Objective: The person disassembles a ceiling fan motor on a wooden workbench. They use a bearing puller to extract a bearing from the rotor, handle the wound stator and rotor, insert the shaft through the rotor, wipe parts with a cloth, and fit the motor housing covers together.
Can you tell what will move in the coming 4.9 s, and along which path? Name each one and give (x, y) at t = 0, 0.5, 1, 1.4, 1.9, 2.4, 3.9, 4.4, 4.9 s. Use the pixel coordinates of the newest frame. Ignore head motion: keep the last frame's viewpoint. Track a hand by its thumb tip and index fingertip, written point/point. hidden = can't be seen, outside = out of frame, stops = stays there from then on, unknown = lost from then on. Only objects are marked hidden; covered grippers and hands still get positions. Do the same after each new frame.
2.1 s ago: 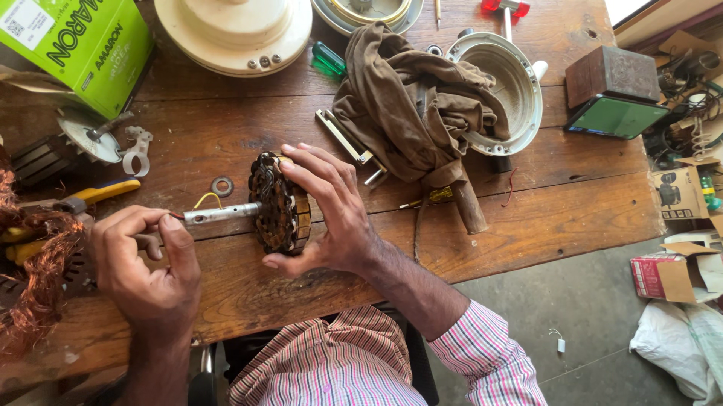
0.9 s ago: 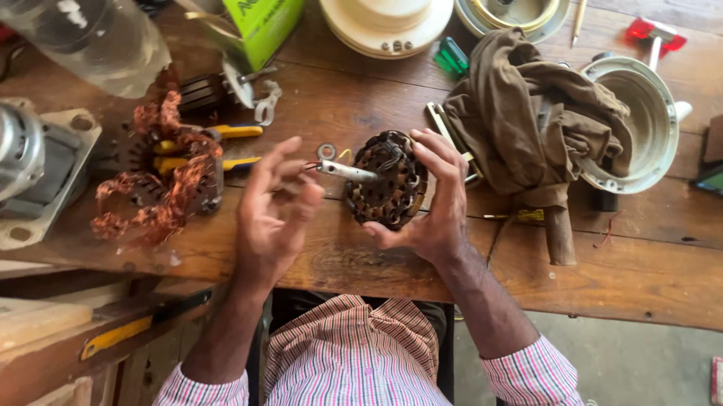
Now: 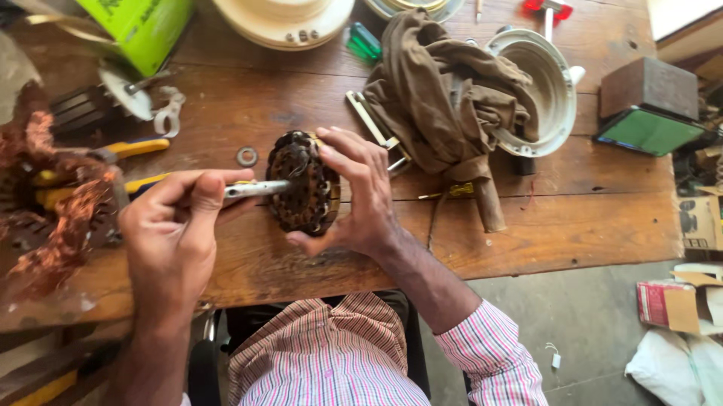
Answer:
wound stator with shaft: (300, 185) (303, 187) (302, 186) (302, 186) (301, 187) (286, 189) (284, 231) (279, 226) (279, 226)
left hand: (218, 174)/(238, 176) (231, 186)/(244, 178) (234, 185)/(245, 179) (248, 183)/(224, 174) (242, 177)/(230, 168) (234, 120)/(231, 116) (291, 255)/(224, 209) (240, 269)/(218, 241) (229, 298)/(218, 268)
right hand: (286, 231)/(326, 149) (286, 236)/(326, 152) (286, 236)/(329, 150) (286, 235)/(330, 149) (299, 235)/(341, 152) (401, 232)/(389, 228) (374, 236)/(381, 207) (357, 255)/(363, 240) unknown

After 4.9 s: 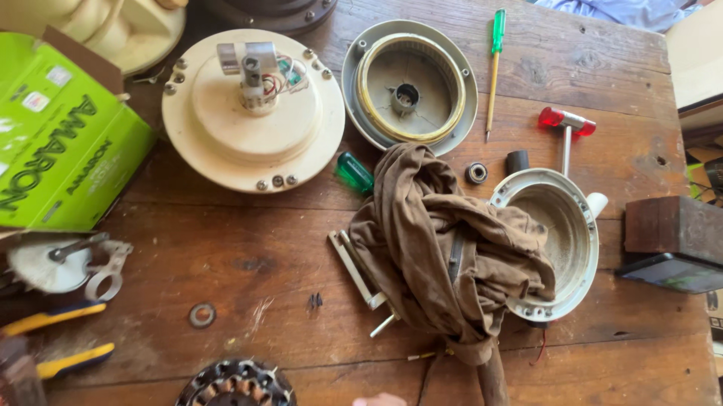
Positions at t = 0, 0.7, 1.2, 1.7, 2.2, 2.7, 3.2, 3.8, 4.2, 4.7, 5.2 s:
brown cloth: (446, 248) (446, 248) (449, 313) (310, 353) outside outside outside stops
cream motor housing cover: (549, 241) (549, 241) (549, 241) (549, 241) (549, 241) (549, 241) (535, 229) (475, 234) (372, 236) (374, 250) (252, 248)
left hand: outside/(181, 379) outside outside outside outside (496, 281)/(517, 257) (478, 389)/(480, 356) (419, 267)/(430, 217) (373, 276)/(372, 217) (272, 229)/(383, 210) (163, 241)/(292, 205)

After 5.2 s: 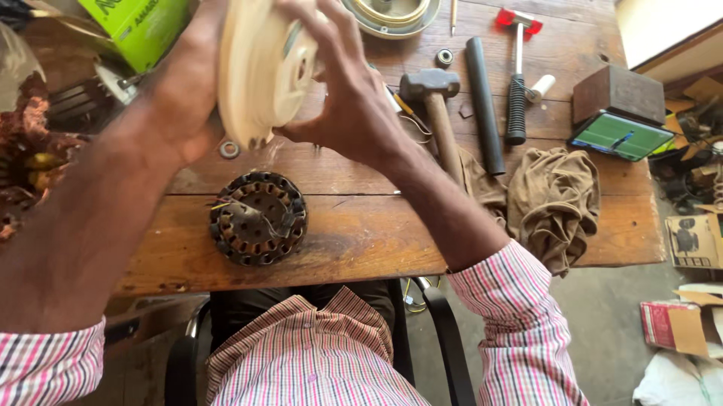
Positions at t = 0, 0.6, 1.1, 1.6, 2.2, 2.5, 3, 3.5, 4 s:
cream motor housing cover: (269, 62) (260, 49) (256, 47) (281, 40) (300, 39) (372, 55) (410, 105) (375, 104) (434, 195)
left hand: outside/(297, 26) outside outside outside/(298, 18) outside/(319, 39) (340, 29)/(365, 91) (408, 109)/(392, 119) (244, 65)/(314, 60) (381, 157)/(453, 172)
right hand: (270, 133)/outside (277, 115)/outside (275, 115)/outside (273, 110)/outside (294, 113)/outside (414, 80)/(350, 68) (420, 106)/(372, 111) (425, 85)/(396, 78) (555, 193)/(580, 176)

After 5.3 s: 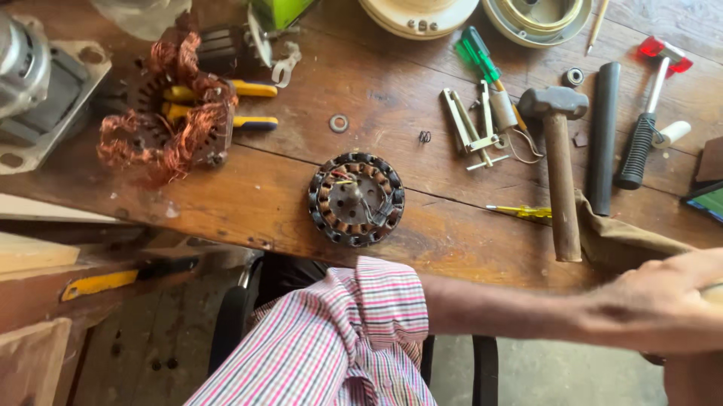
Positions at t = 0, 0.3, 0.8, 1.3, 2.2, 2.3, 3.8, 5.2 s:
brown cloth: (627, 246) (614, 266) (676, 284) (696, 256) (599, 331) (648, 288) (562, 318) outside
cream motor housing cover: (713, 294) (716, 336) (665, 264) (662, 245) outside (709, 200) (681, 218) (689, 249)
left hand: outside outside outside (666, 218)/(691, 232) outside outside (685, 240)/(685, 180) (675, 228)/(710, 197)
right hand: (649, 280)/(657, 260) (640, 293)/(651, 272) (656, 314)/(653, 292) (661, 293)/(669, 278) (659, 286)/(673, 256) (630, 290)/(630, 268) (624, 295)/(620, 276) outside

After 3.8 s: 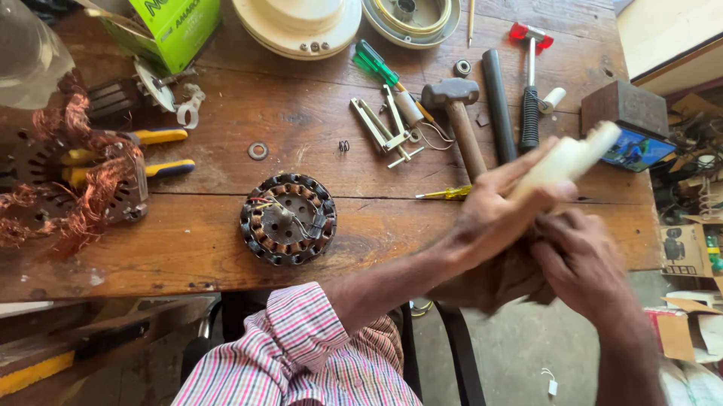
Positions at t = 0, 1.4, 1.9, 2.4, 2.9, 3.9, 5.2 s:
brown cloth: (503, 280) (672, 291) (583, 232) (497, 279) (634, 199) (525, 97) (525, 97)
cream motor housing cover: (561, 169) (562, 194) (545, 187) (540, 164) (482, 157) (448, 89) (379, 71)
left hand: (565, 187)/(559, 137) (539, 179)/(571, 147) (518, 170)/(556, 170) (493, 189)/(525, 142) (401, 163)/(462, 139) (420, 134)/(423, 104) (328, 22)/(405, 88)
right hand: (548, 245)/(542, 230) (690, 288)/(704, 294) (524, 226)/(532, 194) (499, 245)/(490, 231) (621, 203)/(664, 186) (438, 145)/(435, 117) (346, 165)/(414, 28)

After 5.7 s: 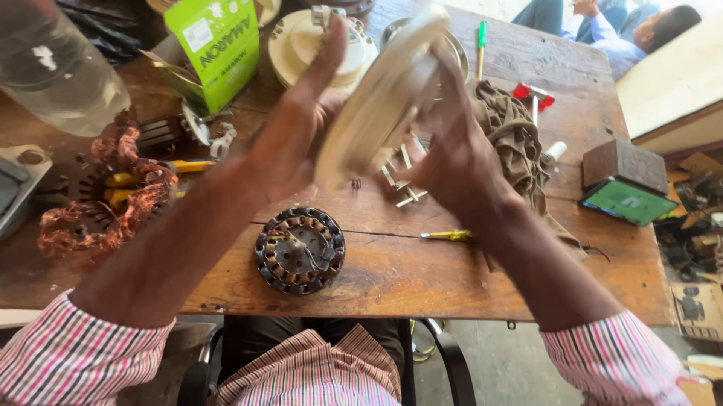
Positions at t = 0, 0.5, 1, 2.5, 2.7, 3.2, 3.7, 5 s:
cream motor housing cover: (381, 101) (304, 87) (261, 97) (339, 107) (318, 85) (274, 96) (260, 99) (263, 104)
left hand: (319, 25)/(392, 93) (266, 50)/(316, 34) (216, 91)/(276, 45) (281, 25)/(354, 72) (263, 12)/(336, 23) (225, 91)/(246, 27) (200, 83)/(237, 32) (184, 89)/(244, 44)
right hand: (365, 153)/(435, 65) (396, 171)/(388, 195) (406, 167)/(400, 159) (353, 158)/(387, 103) (364, 181)/(374, 192) (411, 213)/(406, 209) (418, 222)/(419, 211) (417, 224)/(416, 215)

